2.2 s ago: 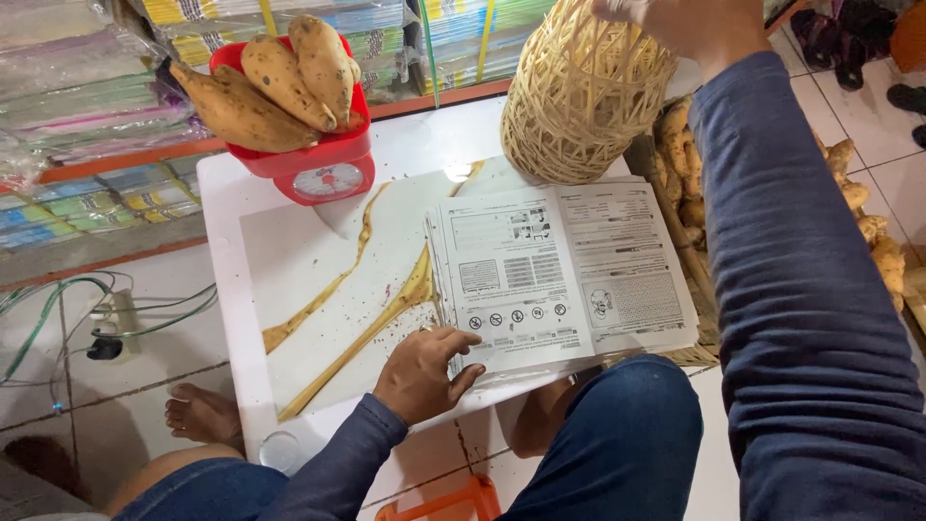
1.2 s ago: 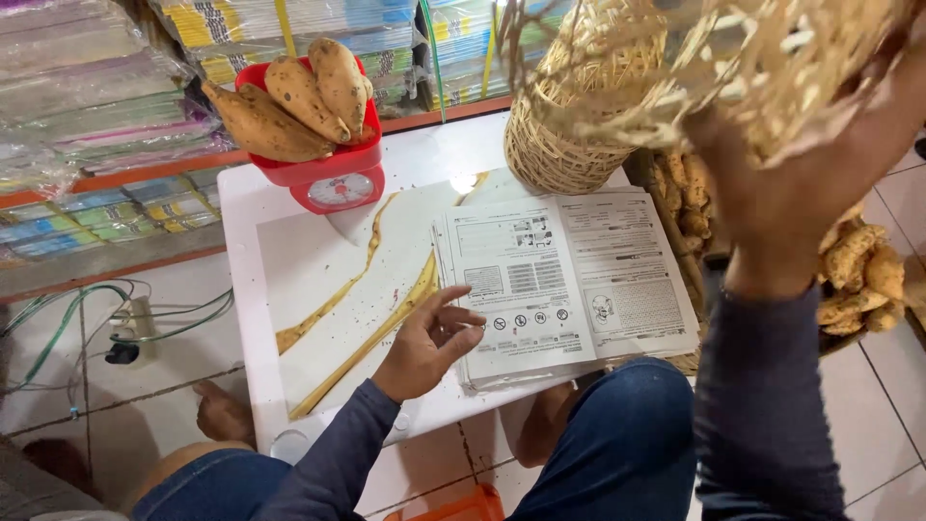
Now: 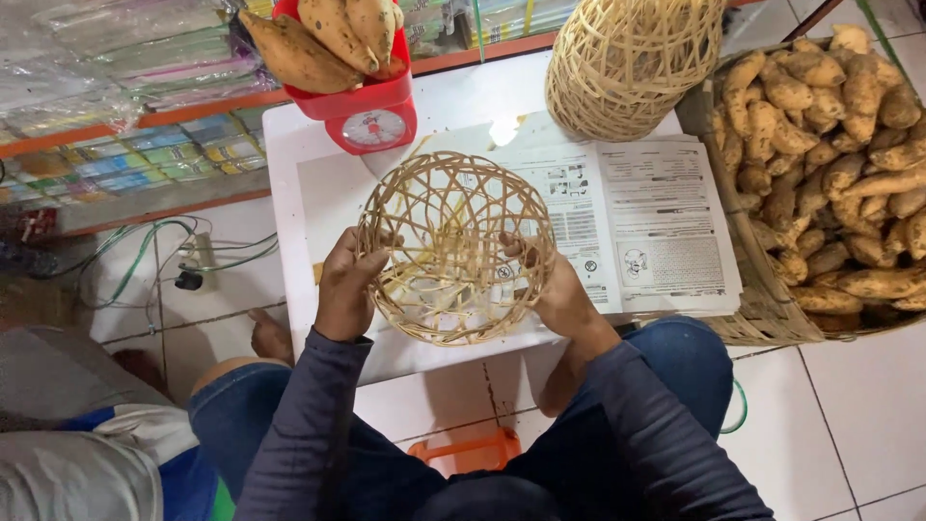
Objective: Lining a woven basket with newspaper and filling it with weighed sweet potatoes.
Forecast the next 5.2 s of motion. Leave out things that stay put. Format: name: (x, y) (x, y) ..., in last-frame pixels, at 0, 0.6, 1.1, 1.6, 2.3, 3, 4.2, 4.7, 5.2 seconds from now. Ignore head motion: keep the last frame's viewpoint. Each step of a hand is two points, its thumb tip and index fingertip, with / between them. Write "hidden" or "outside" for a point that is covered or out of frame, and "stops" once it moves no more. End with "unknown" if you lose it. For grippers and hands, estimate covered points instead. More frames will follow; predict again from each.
small woven bamboo basket: (454, 247) (424, 231) (427, 228) (437, 228) (444, 228) (447, 233) (483, 276) (456, 284) (450, 227)
printed newspaper sheet: (608, 232) (608, 232) (608, 232) (611, 229) (614, 217) (701, 169) hidden hidden (727, 293)
left hand: (379, 250)/(386, 227) (349, 231)/(355, 231) (360, 236)/(347, 224) (368, 240)/(350, 218) (373, 249)/(331, 215) (434, 289)/(395, 238) (555, 397)/(533, 324) (412, 299)/(374, 242) (381, 245)/(389, 241)
right hand: (514, 281)/(511, 249) (556, 259)/(561, 223) (620, 323)/(610, 262) (609, 314)/(608, 286) (626, 293)/(628, 290) (800, 145)/(803, 130) unknown

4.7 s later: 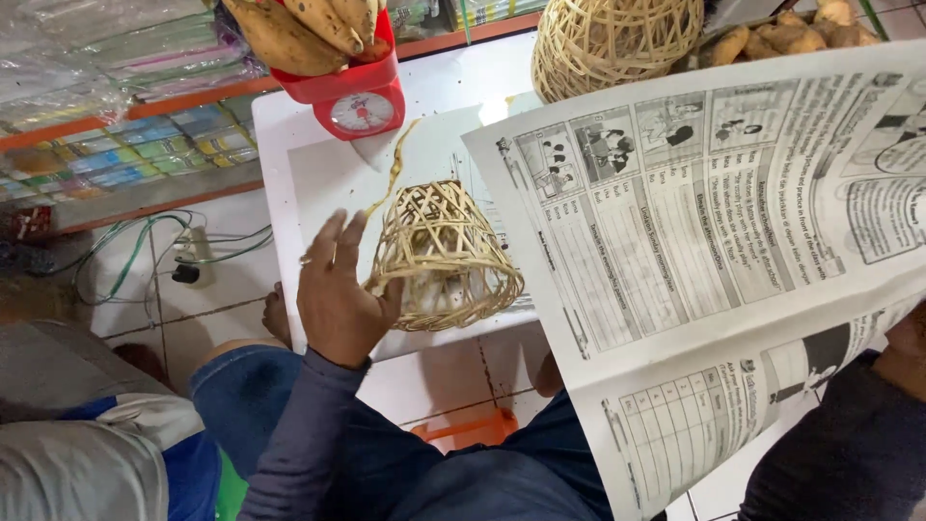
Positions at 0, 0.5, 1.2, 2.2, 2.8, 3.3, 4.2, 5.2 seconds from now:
small woven bamboo basket: (441, 258) (434, 203) (412, 217) hidden hidden (395, 197) (428, 186) (429, 190)
printed newspaper sheet: hidden (704, 260) (650, 225) (427, 213) (439, 212) (448, 215) (481, 238) (473, 249)
left hand: (399, 274)/(359, 218) (367, 222)/(376, 219) (364, 246)/(373, 245) (312, 246)/(342, 226) (345, 232)/(358, 216) (370, 231)/(360, 213) (363, 220)/(367, 173) (371, 220)/(368, 188)

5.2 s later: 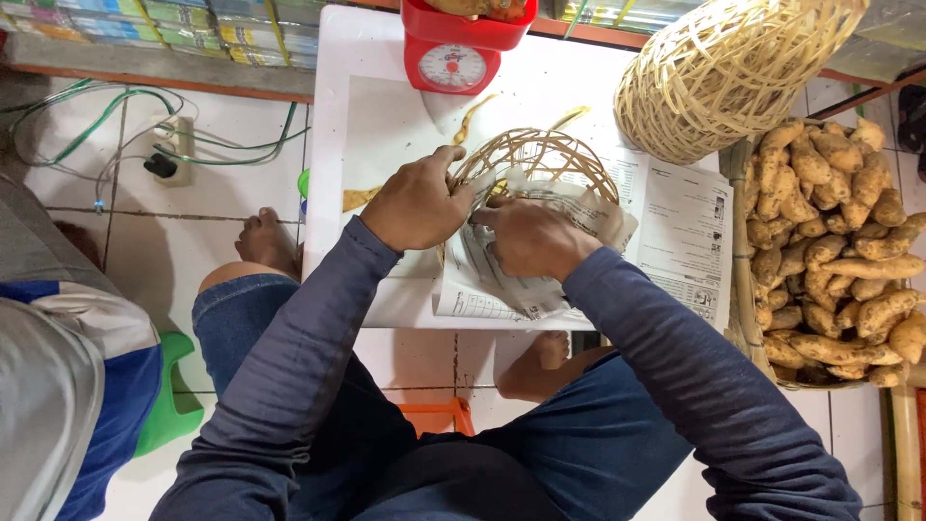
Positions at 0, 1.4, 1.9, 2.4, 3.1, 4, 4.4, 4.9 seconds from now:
small woven bamboo basket: (532, 177) (543, 180) (542, 175) (539, 175) (548, 172) (514, 177) (494, 173) (464, 165)
printed newspaper sheet: (532, 246) (547, 250) (547, 243) (543, 240) (542, 245) (536, 246) (509, 235) (488, 229)
left hand: (467, 188)/(462, 151) (470, 217)/(502, 161) (458, 215)/(494, 161) (459, 212)/(494, 158) (463, 213)/(494, 160) (438, 196)/(470, 150) (423, 179)/(450, 135) (401, 169)/(421, 127)
right hand: (501, 239)/(481, 215) (506, 243)/(504, 225) (509, 227)/(513, 228) (493, 254)/(471, 240) (514, 233)/(516, 219) (596, 208)/(597, 218) (619, 323)/(610, 275) (622, 313)/(607, 276)

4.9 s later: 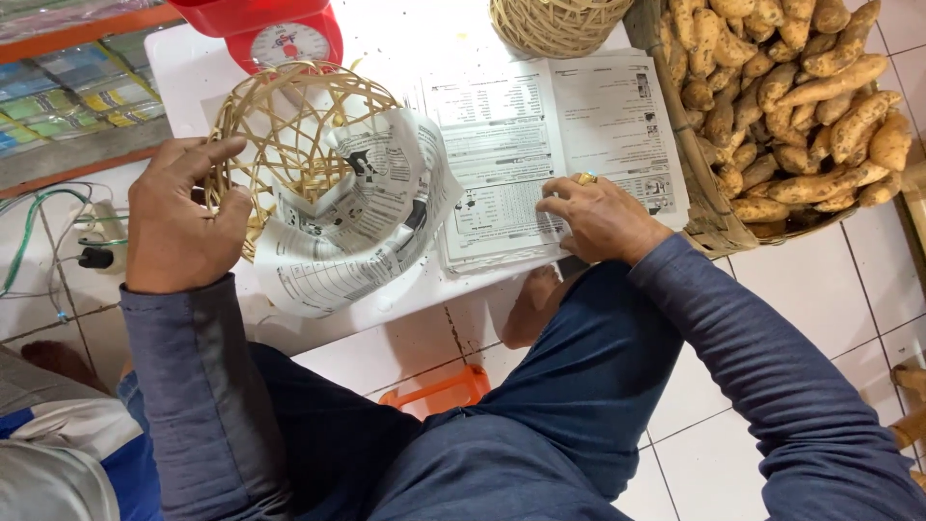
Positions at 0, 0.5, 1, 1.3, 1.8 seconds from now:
right hand: (564, 240)/(536, 208) (568, 247)/(538, 203) (585, 222)/(545, 195) (583, 238)/(550, 193) (575, 230)/(567, 182)

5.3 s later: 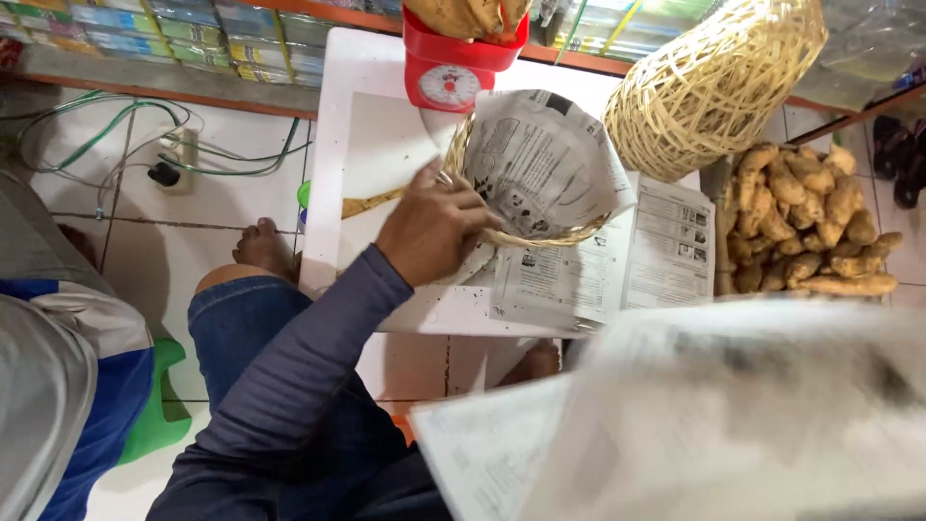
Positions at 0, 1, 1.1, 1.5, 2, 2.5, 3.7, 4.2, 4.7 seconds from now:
small woven bamboo basket: (528, 181) (460, 144) (458, 140) (459, 165) (461, 193) (462, 219) (513, 222) stops
printed newspaper sheet: (543, 162) (519, 118) (509, 128) (451, 153) hidden hidden hidden hidden hidden
printed newspaper sheet: hidden (571, 222) (574, 221) (574, 197) (549, 205) (556, 211) (543, 205) stops
left hand: (484, 232)/(493, 229) (484, 244)/(477, 257) (485, 249)/(477, 259) (466, 248)/(506, 238) (486, 224)/(459, 226) (480, 233)/(455, 182) (486, 246)/(474, 207) (488, 246)/(469, 193) (490, 245)/(476, 188)

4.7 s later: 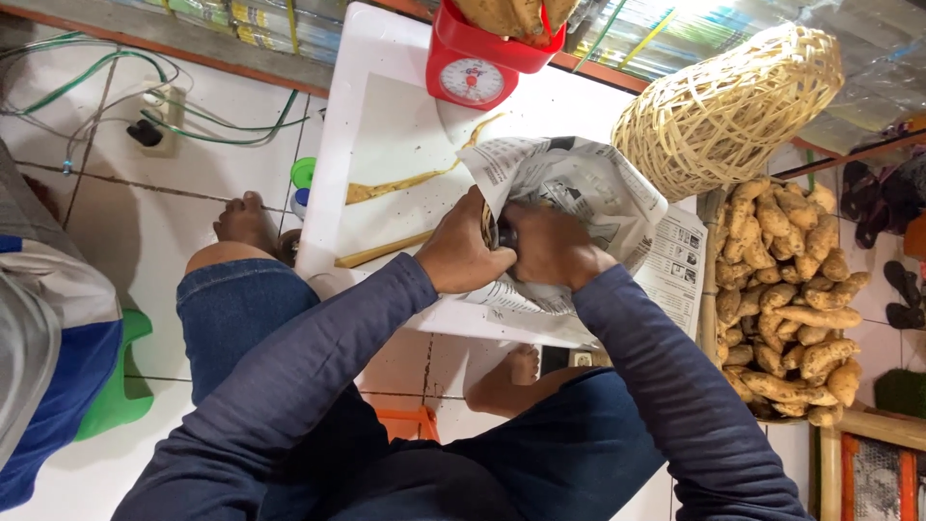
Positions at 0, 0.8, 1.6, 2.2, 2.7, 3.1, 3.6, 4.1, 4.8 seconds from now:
small woven bamboo basket: (532, 227) hidden hidden (545, 216) (554, 217) (558, 215) (554, 213) (544, 222) (542, 217)
printed newspaper sheet: (564, 217) (552, 214) (553, 215) (556, 214) (564, 214) (564, 212) (559, 213) (546, 225) (542, 215)
left hand: (510, 250)/(497, 190) (503, 240)/(480, 186) (500, 233)/(481, 193) (499, 252)/(470, 184) (490, 201)/(480, 199) (482, 192)/(478, 210) (498, 217)/(471, 213) (491, 218)/(472, 215) (483, 217)/(469, 216)
right hand: (506, 258)/(496, 224) (543, 243)/(549, 239) (500, 244)/(489, 231) (516, 232)/(510, 208) (490, 289)/(492, 265) (496, 262)/(493, 266) (486, 250)/(487, 249) (564, 231)/(566, 231) (557, 203)/(553, 194)

